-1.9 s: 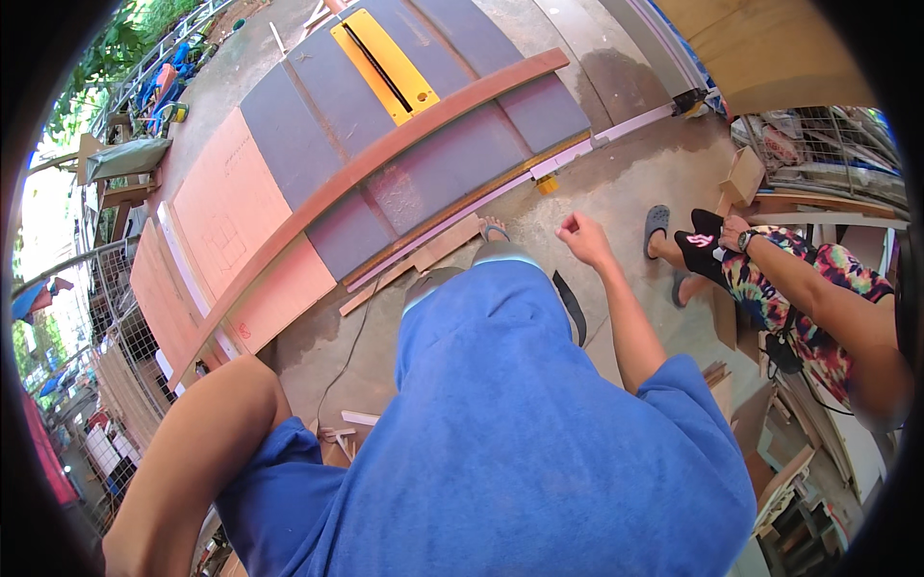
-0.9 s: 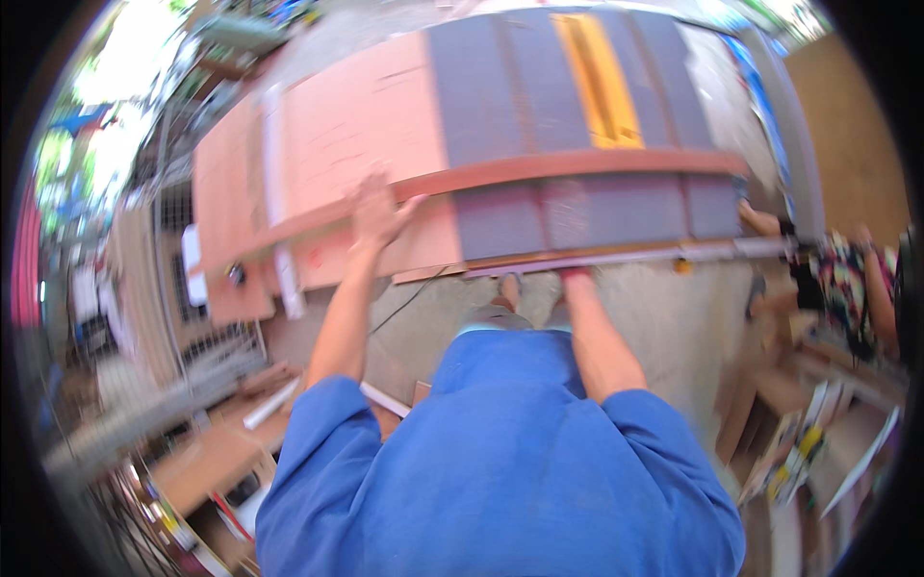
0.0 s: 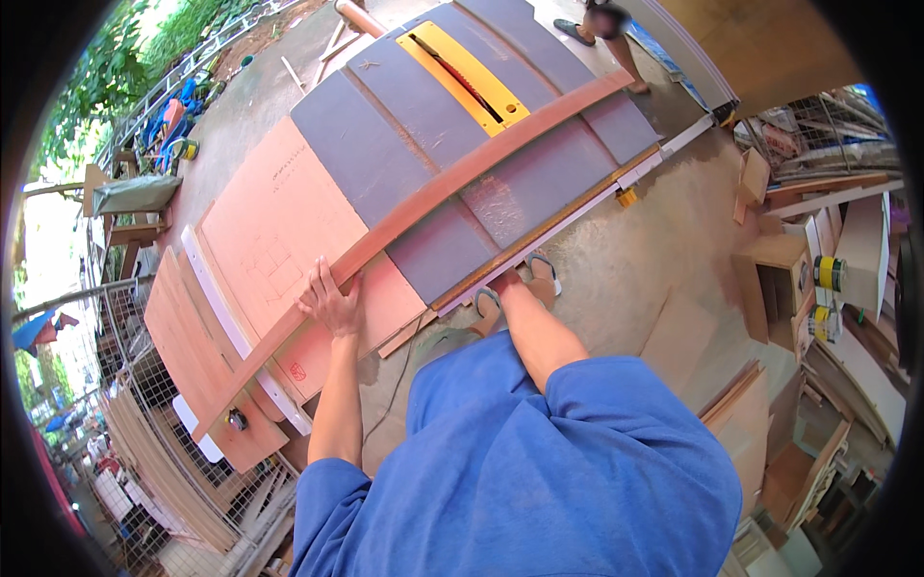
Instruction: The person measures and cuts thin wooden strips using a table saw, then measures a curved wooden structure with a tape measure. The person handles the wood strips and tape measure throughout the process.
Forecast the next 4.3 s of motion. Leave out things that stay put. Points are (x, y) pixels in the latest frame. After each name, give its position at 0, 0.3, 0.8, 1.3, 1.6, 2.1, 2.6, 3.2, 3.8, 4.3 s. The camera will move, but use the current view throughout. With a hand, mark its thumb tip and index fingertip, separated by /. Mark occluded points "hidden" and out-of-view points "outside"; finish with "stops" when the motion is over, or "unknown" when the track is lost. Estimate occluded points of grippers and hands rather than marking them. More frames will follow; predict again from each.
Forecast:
long reddish wooden strip: (397, 224) (400, 219) (390, 224) (389, 232) (397, 218) (417, 199) (421, 188) (418, 187) (417, 181) (414, 177)
left hand: (361, 272)/(322, 257) (360, 272)/(321, 258) (360, 272)/(323, 259) (361, 274)/(324, 260) (358, 268)/(324, 253) (365, 257)/(339, 242) (375, 247)/(340, 235) (378, 238)/(341, 233) (372, 233)/(338, 228) (371, 231)/(338, 226)
right hand: (497, 240)/(484, 236) (482, 242)/(469, 238) (470, 245)/(457, 241) (469, 250)/(456, 247) (478, 266)/(469, 267) (593, 129)/(597, 90) (560, 107)/(553, 79) (558, 101)/(551, 77) (555, 96)/(549, 74) (552, 93)/(546, 72)

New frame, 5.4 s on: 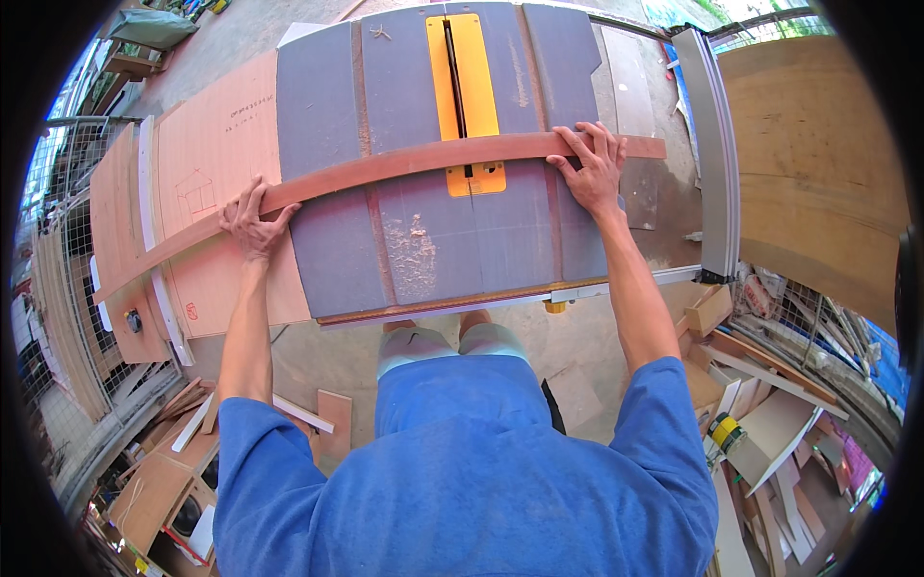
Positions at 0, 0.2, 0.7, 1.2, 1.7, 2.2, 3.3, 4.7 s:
long reddish wooden strip: (358, 172) (361, 169) (359, 167) (357, 164) (359, 160) (354, 159) (354, 151) (260, 162)
left hand: (297, 204)/(267, 182) (296, 202)/(267, 180) (296, 200)/(268, 179) (296, 197)/(268, 177) (296, 194)/(268, 176) (295, 190)/(267, 172) (293, 183)/(266, 165) (270, 173)/(248, 154)
right hand: (549, 159)/(558, 131) (548, 158)/(558, 130) (547, 154)/(558, 127) (548, 151)/(558, 123) (546, 150)/(556, 121) (546, 145)/(555, 117) (544, 138)/(555, 110) (575, 123)/(584, 97)

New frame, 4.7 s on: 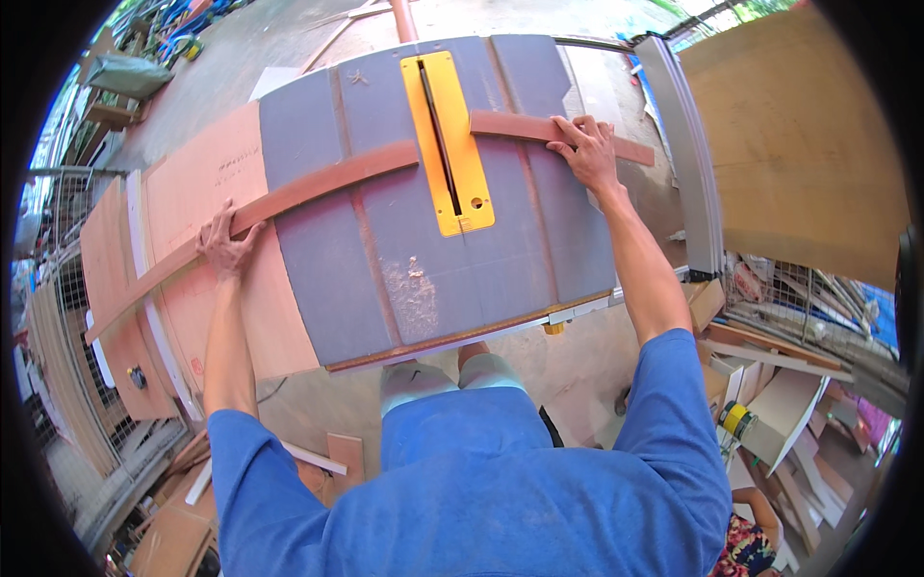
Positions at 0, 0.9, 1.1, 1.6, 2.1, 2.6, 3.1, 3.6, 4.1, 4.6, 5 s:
long reddish wooden strip: (248, 215) (241, 222) (224, 248) (206, 280) (207, 301) (227, 306) (224, 307) (226, 316) (200, 279) (180, 276) (212, 290)
short reddish wooden strip: (560, 133) (741, 321) (664, 291) (281, 303) (258, 261) (266, 267) stops
left hand: (259, 224)/(236, 207) (260, 238)/(237, 222) (257, 265)/(230, 241) (274, 321)/(253, 289) (266, 346)/(235, 310) (255, 391)/(249, 381) (281, 437)/(283, 438) (200, 363)/(182, 320) (201, 309)/(190, 280) (142, 387)/(138, 387) (165, 369)/(162, 364)
right hand: (550, 145)/(555, 117) (711, 342)/(770, 354) (624, 350)/(690, 348) (295, 359)/(284, 311) (250, 306)/(246, 260) (305, 360)/(275, 345) (300, 361)/(296, 340) (267, 375)/(283, 357) (242, 288)/(247, 252) (260, 305)/(258, 270) (237, 375)/(231, 367)

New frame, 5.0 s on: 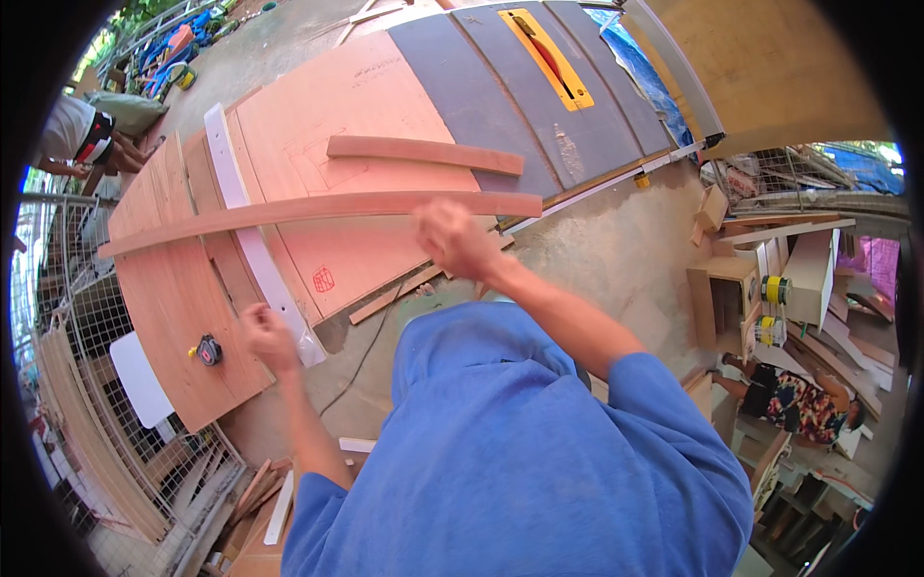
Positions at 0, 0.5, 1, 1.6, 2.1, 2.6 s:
left hand: (272, 308)/(265, 305) (378, 271)/(392, 268) (413, 236)/(424, 234) (424, 233)/(423, 229) (399, 353)/(389, 340) (387, 161)/(385, 130)
right hand: (421, 241)/(416, 228) (506, 283)/(508, 280) (527, 271)/(527, 269) (534, 278)/(525, 284) (477, 213)/(467, 209) (477, 278)/(479, 268)

